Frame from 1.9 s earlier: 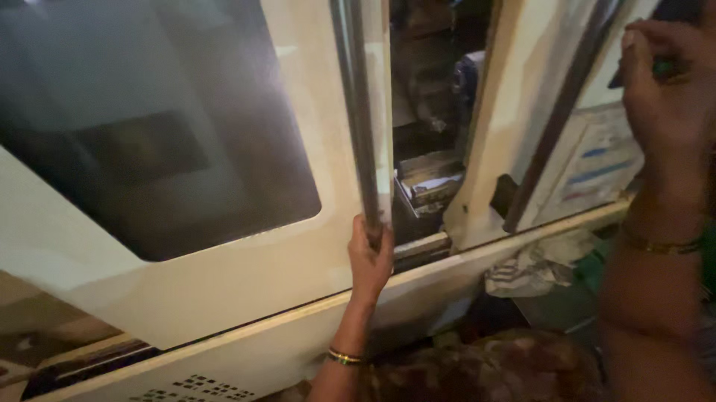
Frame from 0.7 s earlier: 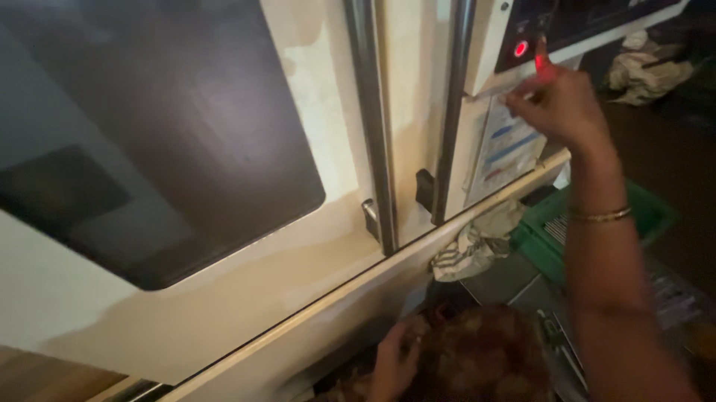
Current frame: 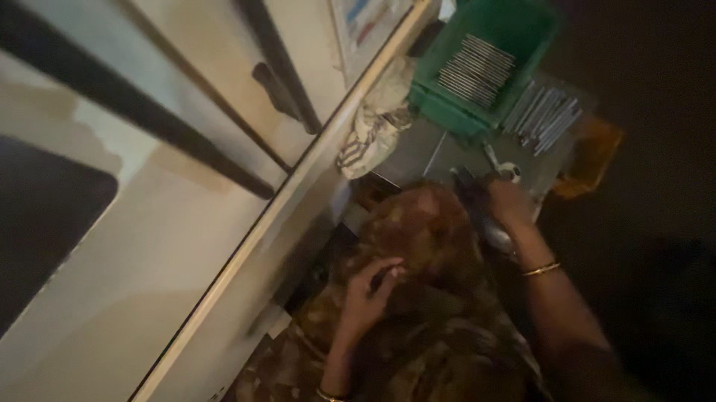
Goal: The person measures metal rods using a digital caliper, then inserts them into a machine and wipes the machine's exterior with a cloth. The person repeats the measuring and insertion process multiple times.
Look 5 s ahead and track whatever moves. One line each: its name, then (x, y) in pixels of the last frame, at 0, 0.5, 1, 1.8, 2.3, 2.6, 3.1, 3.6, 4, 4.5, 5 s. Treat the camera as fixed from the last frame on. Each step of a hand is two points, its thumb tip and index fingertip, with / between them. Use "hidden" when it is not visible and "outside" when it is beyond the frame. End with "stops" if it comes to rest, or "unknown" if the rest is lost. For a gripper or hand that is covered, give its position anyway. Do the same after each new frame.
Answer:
metal micrometer: (500, 165) (500, 165) (500, 165) (494, 155) (504, 151) (498, 155) (484, 162) (467, 170) (383, 218) (339, 238) (323, 260)
thin steel rod: hidden (484, 171) (450, 191) (376, 262) (379, 272) (378, 272) (377, 285) (366, 270) (348, 268) (320, 266) (288, 281)
left hand: (394, 271)/(398, 260) (393, 277)/(398, 268) (398, 258)/(400, 244) (375, 269)/(376, 261) (377, 278)/(381, 261) (375, 284)/(371, 259) (374, 291)/(376, 284) (360, 268)/(364, 263) (351, 270)/(354, 260) (329, 269)/(285, 254) (303, 282)/(228, 269)
right hand: (483, 194)/(482, 188) (504, 194)/(503, 193) (460, 204)/(453, 188) (500, 167)/(501, 154) (497, 169)/(502, 165) (503, 163)/(510, 165) (493, 166)/(501, 158) (477, 141)/(469, 148) (375, 197)/(368, 200) (334, 226)/(326, 230) (317, 273)/(315, 263)

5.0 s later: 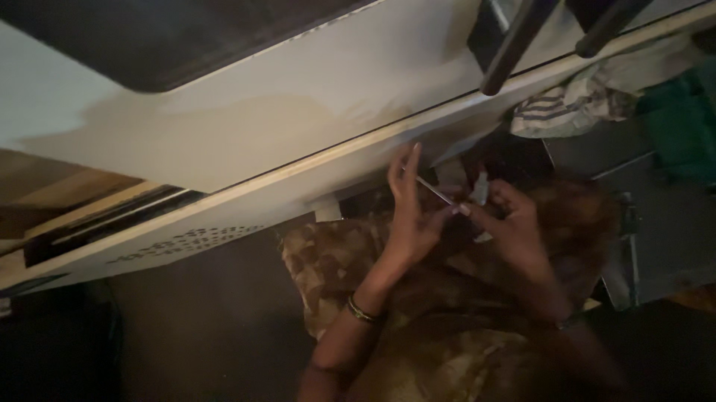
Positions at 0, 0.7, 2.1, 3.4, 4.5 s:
metal micrometer: (480, 202) (493, 213) (588, 176) (545, 178) (553, 169)
thin steel rod: (441, 195) (448, 181) (492, 151) (458, 153) (459, 152)
left hand: (456, 207)/(418, 145) (463, 207)/(461, 200) (508, 173)/(512, 170) (479, 173)/(489, 164) (478, 171)/(489, 160)
right hand: (467, 209)/(471, 198) (477, 217)/(481, 208) (616, 142)/(575, 129) (544, 143)/(549, 101) (524, 141)/(538, 105)

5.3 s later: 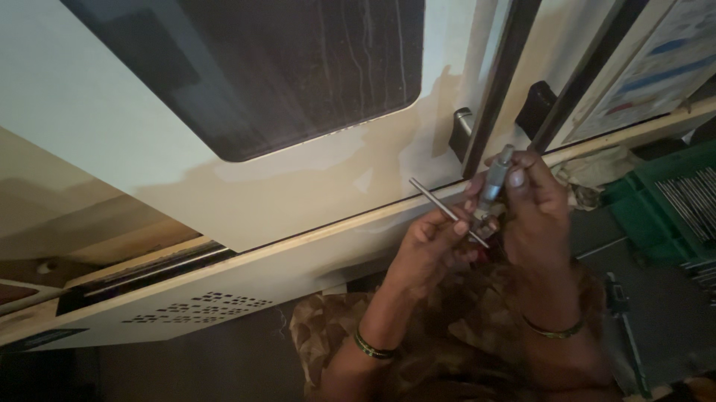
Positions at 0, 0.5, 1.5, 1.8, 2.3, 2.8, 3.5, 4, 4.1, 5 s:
metal micrometer: (490, 195) (495, 186) (545, 201) (541, 200) (546, 205) (537, 203) (524, 200) (519, 205) (520, 205) (512, 206)
thin steel rod: (449, 212) (457, 206) (499, 221) (500, 220) (502, 222) (508, 222) (496, 221) (498, 221) (499, 221) (498, 233)
left hand: (462, 223)/(472, 215) (468, 215)/(478, 212) (512, 232)/(518, 228) (510, 227)/(522, 224) (515, 230)/(525, 227) (506, 224)/(518, 219) (497, 223)/(513, 221) (495, 225)/(511, 227) stops
right hand: (519, 167)/(492, 164) (561, 156)/(499, 149) (540, 196)/(553, 156) (564, 186)/(556, 153) (576, 190)/(559, 161) (561, 188)/(548, 168) (548, 184)/(531, 169) (544, 191)/(529, 170) (545, 192)/(529, 170) (535, 200)/(521, 176)

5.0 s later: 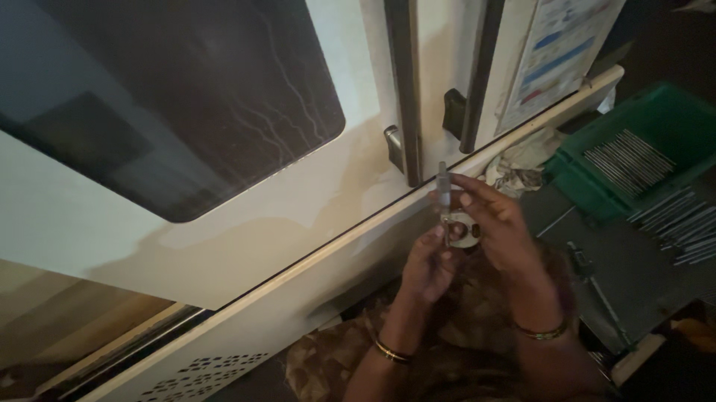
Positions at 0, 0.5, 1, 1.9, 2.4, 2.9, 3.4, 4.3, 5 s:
right hand: (464, 198)/(449, 178) (457, 201)/(443, 181) (451, 202)/(436, 183) (447, 199)/(436, 184) (447, 203)/(435, 187) (448, 202)/(435, 187) (445, 201)/(432, 187) (445, 199)/(433, 182) (440, 202)/(430, 189)

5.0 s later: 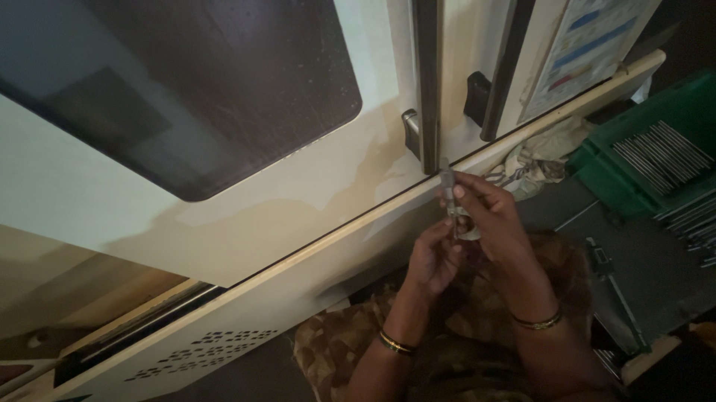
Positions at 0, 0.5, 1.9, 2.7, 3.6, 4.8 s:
thin steel rod: (454, 224) (456, 224) (443, 215) (445, 213) (448, 226) (447, 228)
right hand: (458, 190)/(448, 175) (460, 190)/(452, 178) (458, 191)/(454, 188) (496, 172)/(462, 178) (509, 178)/(456, 182) (501, 171)/(452, 180)

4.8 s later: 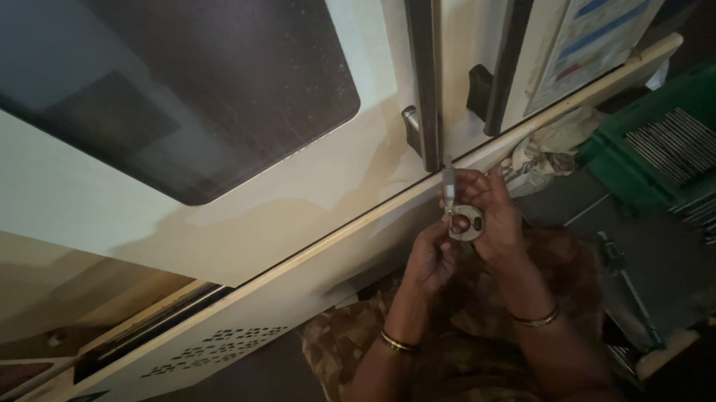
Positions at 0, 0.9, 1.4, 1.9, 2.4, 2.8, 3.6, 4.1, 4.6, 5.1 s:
metal micrometer: (452, 203) (455, 205) (533, 213) (660, 265) (665, 262) (678, 278) (678, 278) (678, 278) (678, 278) hidden
thin steel rod: (450, 224) (451, 225) (458, 214) (550, 245) (581, 241) (611, 226) hidden hidden hidden hidden
left hand: (446, 217)/(457, 220) (450, 219)/(461, 220) (465, 217)/(472, 211) (552, 258)/(558, 248) (581, 264)/(586, 241) (599, 258)/(605, 226) (487, 134)/(463, 111) (446, 104)/(441, 102) (456, 95)/(451, 97) (454, 99)/(451, 101)
right hand: (503, 166)/(453, 176) (455, 197)/(454, 187) (538, 199)/(533, 187) (663, 265)/(668, 259) (662, 265)/(677, 258) (632, 227)/(625, 216) (715, 133)/outside (689, 152)/(688, 150) (685, 139)/(696, 128) (639, 168)/(653, 157)

